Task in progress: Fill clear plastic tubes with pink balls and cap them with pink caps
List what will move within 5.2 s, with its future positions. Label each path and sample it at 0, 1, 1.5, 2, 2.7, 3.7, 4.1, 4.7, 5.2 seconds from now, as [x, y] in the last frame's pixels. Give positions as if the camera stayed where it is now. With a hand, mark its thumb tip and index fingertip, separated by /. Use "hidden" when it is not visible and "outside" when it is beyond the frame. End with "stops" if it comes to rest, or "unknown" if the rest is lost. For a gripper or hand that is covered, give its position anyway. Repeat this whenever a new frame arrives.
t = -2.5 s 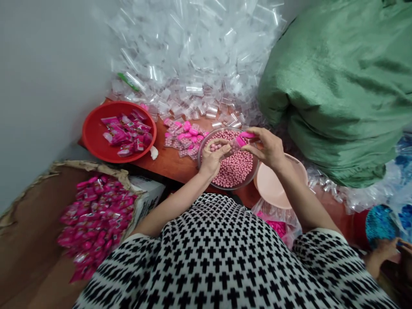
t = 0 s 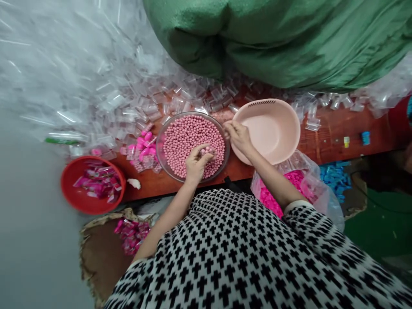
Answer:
clear tubes filled with pink balls: [207, 152] [190, 159] [240, 172] [258, 180] [227, 171] [228, 170] [211, 165] [198, 170] [177, 164]
few pink caps: hidden hidden hidden hidden hidden [258, 167] [220, 162] [203, 166] [185, 159]
left hand: [213, 153]/[209, 145] [188, 158]/[190, 153] [241, 172]/[240, 166] [259, 182]/[259, 175] [228, 172]/[230, 166] [228, 174]/[232, 162] [215, 171]/[217, 156] [203, 170]/[207, 162] [176, 166]/[181, 156]
right hand: [228, 123]/[224, 127] [221, 163]/[223, 157] [266, 195]/[280, 198] unknown

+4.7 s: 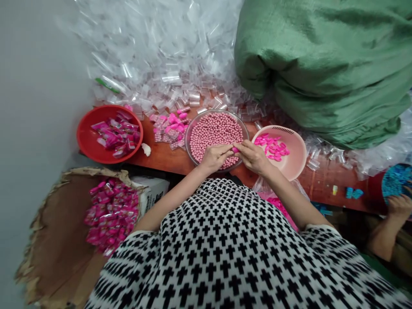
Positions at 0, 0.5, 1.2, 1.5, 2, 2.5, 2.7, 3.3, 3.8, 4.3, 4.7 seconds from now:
clear tubes filled with pink balls: [229, 151] [216, 139] [182, 126] [162, 117] hidden hidden hidden hidden hidden hidden hidden
few pink caps: [236, 149] [224, 138] [187, 123] hidden hidden hidden hidden hidden hidden hidden hidden
clear plastic tubes: hidden hidden hidden hidden [198, 106] [195, 100] [200, 103] [208, 136] [208, 141] [209, 138] [213, 137]
clear plastic tubes: hidden hidden hidden hidden [210, 104] [210, 99] [212, 103] [226, 137] [231, 141] [223, 138] [223, 136]
left hand: [235, 152]/[238, 149] [216, 140]/[218, 136] [183, 125]/[188, 122] [170, 115]/[174, 112] [196, 109]/[200, 107] [194, 100]/[198, 96] [197, 107]/[200, 101] [210, 139]/[210, 131] [207, 138]/[209, 140] [213, 138]/[210, 135] [212, 137]/[215, 134]
right hand: [235, 154]/[229, 144] [232, 137]/[227, 134] [185, 118]/[184, 123] [212, 100]/[207, 96] [210, 102]/[205, 105] [205, 93]/[205, 96] [207, 101]/[208, 107] [226, 140]/[224, 134] [230, 136]/[230, 138] [219, 140]/[219, 132] [222, 140]/[220, 131]

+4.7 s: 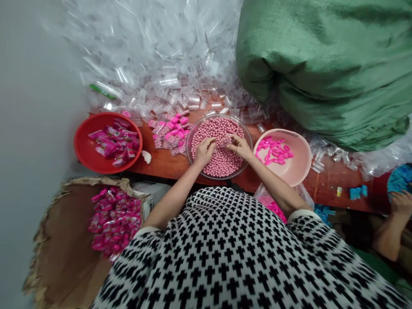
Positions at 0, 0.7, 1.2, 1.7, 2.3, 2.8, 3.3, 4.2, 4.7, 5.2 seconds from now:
clear plastic tubes: [216, 143] [217, 145] [229, 152] [237, 153] [231, 158] [236, 163] [233, 156] [227, 148] [205, 138] [166, 128]
clear plastic tubes: [226, 142] [224, 146] [218, 149] [212, 151] [212, 151] [212, 151] hidden hidden hidden [212, 150]
few pink caps: hidden hidden hidden [270, 152] [239, 156] [243, 163] [240, 155] [235, 143] [208, 134] hidden
left hand: [215, 144]/[218, 140] [220, 148]/[217, 141] [234, 153]/[230, 147] [243, 153]/[242, 149] [237, 159]/[238, 156] [240, 165]/[242, 164] [237, 156]/[240, 153] [226, 147]/[228, 142] [206, 138]/[209, 133] [175, 127]/[172, 123]
right hand: [226, 147]/[224, 138] [227, 149]/[226, 146] [279, 152]/[277, 150] [268, 149]/[273, 150] [237, 161]/[245, 160] [240, 170]/[251, 165] [240, 160]/[243, 158] [241, 137]/[232, 139] [201, 126]/[201, 136] [215, 153]/[212, 145]

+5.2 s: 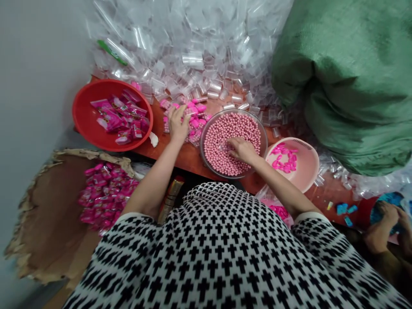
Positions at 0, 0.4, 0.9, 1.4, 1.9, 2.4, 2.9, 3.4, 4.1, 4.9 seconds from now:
clear plastic tubes: [226, 147] [225, 143] [243, 150] [243, 160] [246, 155] [239, 151] [236, 152] [248, 157] [266, 164] [251, 161]
few pink caps: hidden hidden hidden hidden hidden hidden [286, 156] [267, 161] [275, 172] [260, 161]
left hand: [194, 116]/[190, 109] [223, 147]/[221, 137] [244, 154]/[244, 144] [250, 162]/[248, 155] [246, 143]/[252, 149] [245, 157]/[243, 148] [247, 157]/[245, 150] [255, 160]/[252, 154] [273, 169]/[271, 162] [256, 165]/[256, 159]
right hand: [229, 151]/[227, 141] [225, 149]/[226, 139] [252, 158]/[247, 149] [266, 165]/[265, 156] [266, 159]/[261, 157] [252, 150]/[249, 149] [282, 156]/[278, 154] [270, 166]/[268, 166] [277, 173]/[273, 174] [258, 167]/[257, 159]

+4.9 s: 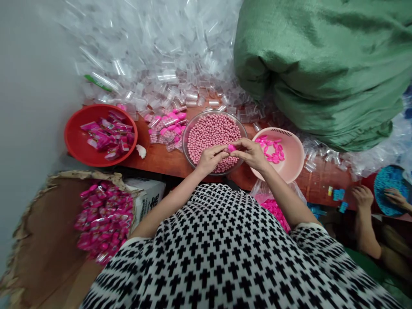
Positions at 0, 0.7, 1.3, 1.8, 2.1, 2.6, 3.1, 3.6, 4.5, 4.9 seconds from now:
clear plastic tubes: [226, 151] [221, 148] [207, 148] [162, 119] hidden hidden hidden hidden hidden hidden
few pink caps: [232, 149] [226, 145] [212, 145] hidden hidden hidden hidden hidden hidden hidden
clear plastic tubes: hidden hidden hidden [188, 98] [188, 98] [208, 103] [203, 138] [212, 140] stops
clear plastic tubes: hidden hidden hidden hidden [208, 99] [218, 97] [235, 140] [222, 141] stops
left hand: [230, 153]/[231, 149] [223, 148]/[225, 143] [210, 147]/[215, 143] [167, 123]/[169, 120] [189, 113]/[192, 109] [205, 109]/[208, 102] [201, 136]/[203, 136] [212, 143]/[214, 134] [218, 147]/[211, 142] [219, 148]/[215, 139]
right hand: [229, 154]/[230, 147] [227, 154]/[226, 144] [210, 143]/[210, 146] [203, 103]/[203, 100] [213, 104]/[208, 95] [215, 99]/[215, 91] [235, 138]/[233, 140] [220, 148]/[220, 138] [220, 150]/[217, 138] [220, 150]/[219, 145]

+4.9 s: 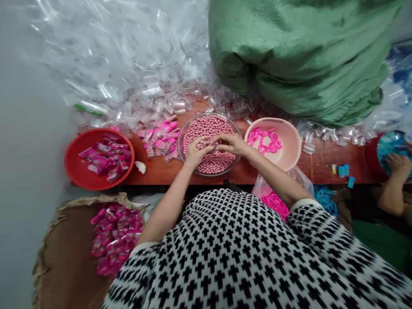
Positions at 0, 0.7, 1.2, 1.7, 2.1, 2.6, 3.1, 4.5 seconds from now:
clear plastic tubes: [205, 144] [209, 148] [227, 147] [220, 144] [215, 148] [213, 149] [199, 144] [172, 140]
clear plastic tubes: [214, 142] [216, 148] [235, 146] [227, 141] [221, 145] [217, 147] [215, 141] hidden
few pink caps: hidden [262, 144] [255, 142] [233, 140] [224, 143] [219, 145] [216, 137] hidden
left hand: [213, 147]/[208, 139] [218, 147]/[214, 142] [235, 148]/[231, 143] [226, 145]/[223, 139] [223, 149]/[221, 143] [219, 148]/[219, 144] [207, 141]/[204, 137] [150, 128]/[171, 128]
right hand: [215, 149]/[213, 145] [263, 145]/[259, 144] [251, 144]/[253, 140] [234, 144]/[232, 136] [225, 147]/[222, 140] [218, 149]/[219, 148] [227, 136]/[223, 133] [182, 119]/[182, 118]

